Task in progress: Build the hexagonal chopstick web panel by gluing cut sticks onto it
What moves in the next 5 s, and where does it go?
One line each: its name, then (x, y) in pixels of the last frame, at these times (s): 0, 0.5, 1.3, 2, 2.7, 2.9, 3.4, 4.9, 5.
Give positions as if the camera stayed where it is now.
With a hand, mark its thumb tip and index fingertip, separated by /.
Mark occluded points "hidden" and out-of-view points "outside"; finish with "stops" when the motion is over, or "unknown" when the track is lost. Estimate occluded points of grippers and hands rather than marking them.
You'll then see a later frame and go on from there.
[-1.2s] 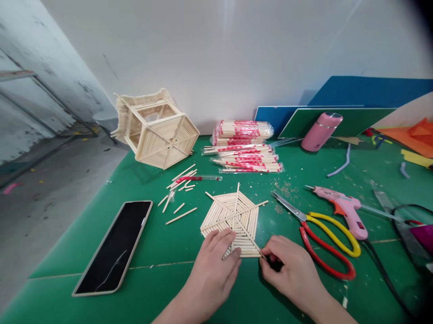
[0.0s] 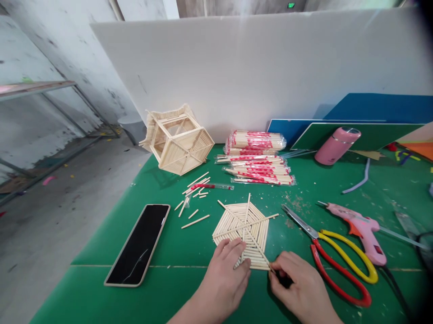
long cut wooden stick: (196, 221) (196, 221) (200, 221) (249, 266) (250, 281) (251, 281) (251, 276) (254, 280) (253, 280)
left hand: (246, 270)/(254, 265) (223, 245)/(231, 237) (196, 225)/(196, 227) (235, 273)/(244, 274) (247, 270)/(251, 270) (249, 270)/(252, 267) (247, 269)/(252, 259) (247, 265)/(251, 271) (248, 265)/(251, 270)
right hand: (273, 270)/(274, 277) (274, 272)/(273, 277) (276, 269)/(273, 272) (275, 272)/(269, 261) (278, 272)/(273, 270) (275, 269)/(270, 267) (273, 265)/(271, 270) (331, 243)/(334, 237) (342, 243)/(347, 237)

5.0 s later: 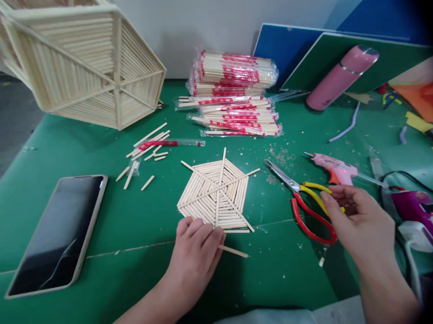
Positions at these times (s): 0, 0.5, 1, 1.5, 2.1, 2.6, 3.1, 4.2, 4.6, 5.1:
pink hot glue gun: (339, 168) (339, 168) (321, 185) (293, 211) (281, 233) (279, 242) (280, 241) (292, 239) (298, 238) (309, 239)
long cut wooden stick: (227, 248) (224, 255) (223, 263) (222, 267) stops
shorter cut wooden stick: (235, 231) (235, 234) (235, 233) (235, 234) (226, 234) (225, 235) (225, 234) (233, 232) stops
left hand: (220, 236)/(224, 240) (221, 238)/(225, 241) (221, 243)/(225, 241) (221, 249)/(225, 244) stops

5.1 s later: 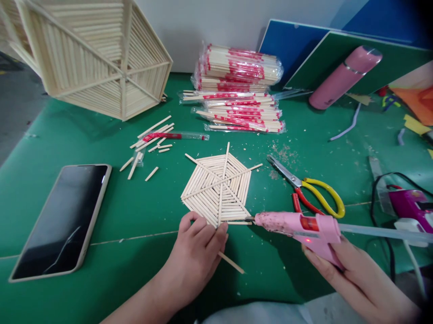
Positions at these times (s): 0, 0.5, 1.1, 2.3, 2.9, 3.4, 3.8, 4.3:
pink hot glue gun: (310, 229) (314, 232) (313, 232) (311, 222) (327, 168) stops
right hand: (313, 263)/(305, 253) (316, 262)/(305, 248) (318, 267)/(307, 248) (313, 257)/(307, 250) (330, 182)/(341, 174) (255, 228)/(250, 228) (253, 225)/(251, 227) (254, 222)/(251, 225)

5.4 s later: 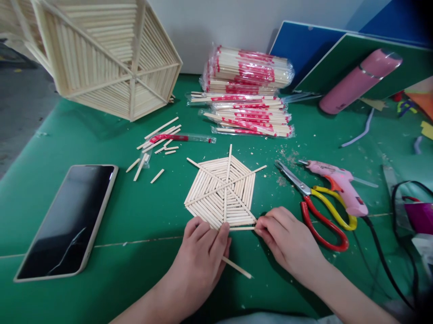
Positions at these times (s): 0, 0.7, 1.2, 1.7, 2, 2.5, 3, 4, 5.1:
long cut wooden stick: (230, 263) (229, 263) (229, 262) (228, 262) (229, 264) (229, 264) (232, 254) (233, 252) (227, 270)
right hand: (260, 227)/(259, 234) (259, 225)/(258, 232) (260, 225)/(257, 231) (266, 229)/(261, 225) (264, 226)/(260, 226) (263, 226)/(262, 230) (261, 236)/(259, 236) (261, 232)/(259, 238) (262, 235)/(261, 240)

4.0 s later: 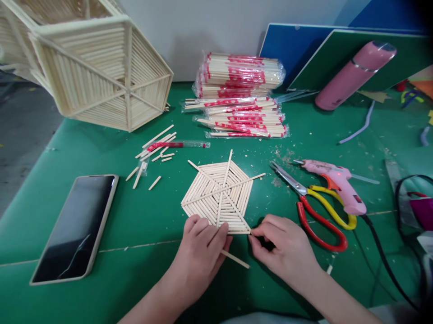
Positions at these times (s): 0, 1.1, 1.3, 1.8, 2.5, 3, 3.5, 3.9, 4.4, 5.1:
long cut wooden stick: (228, 255) (221, 273) (237, 253) (234, 245) (232, 247) (230, 246) (223, 173) (233, 170) (231, 170) (227, 165)
shorter cut wooden stick: (235, 232) (234, 235) (240, 235) (237, 232) (236, 232) (239, 232) (230, 232) (231, 232) (231, 232) (225, 230)
left hand: (227, 239)/(231, 226) (220, 249)/(223, 237) (237, 241)/(237, 228) (235, 235)/(236, 224) (234, 234)/(237, 225) (229, 236)/(237, 221) (217, 175)/(224, 167) (228, 172)/(234, 168) (227, 170)/(232, 169) (222, 167)/(229, 165)

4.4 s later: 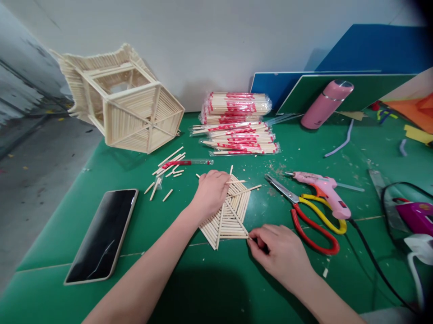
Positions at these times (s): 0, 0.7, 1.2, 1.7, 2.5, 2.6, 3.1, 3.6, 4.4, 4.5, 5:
hexagonal chopstick web panel: (225, 199) (220, 199) (221, 200) (227, 208) stops
long cut wooden stick: (232, 182) (228, 178) (229, 180) (237, 192) (241, 205) stops
shorter cut wooden stick: (233, 237) (228, 235) (229, 238) (237, 248) stops
left hand: (228, 182)/(233, 181) (224, 180)/(230, 178) (225, 182)/(231, 180) (231, 193)/(237, 189) (232, 201)/(238, 189) stops
right hand: (253, 237)/(252, 243) (248, 236)/(248, 243) (248, 240)/(248, 243) (258, 251)/(255, 249) (251, 248)/(252, 250) (251, 248)/(252, 250) (251, 249)/(251, 250) (247, 252)/(250, 242) (243, 249)/(249, 248) (243, 249)/(250, 247) (256, 249)/(250, 247)

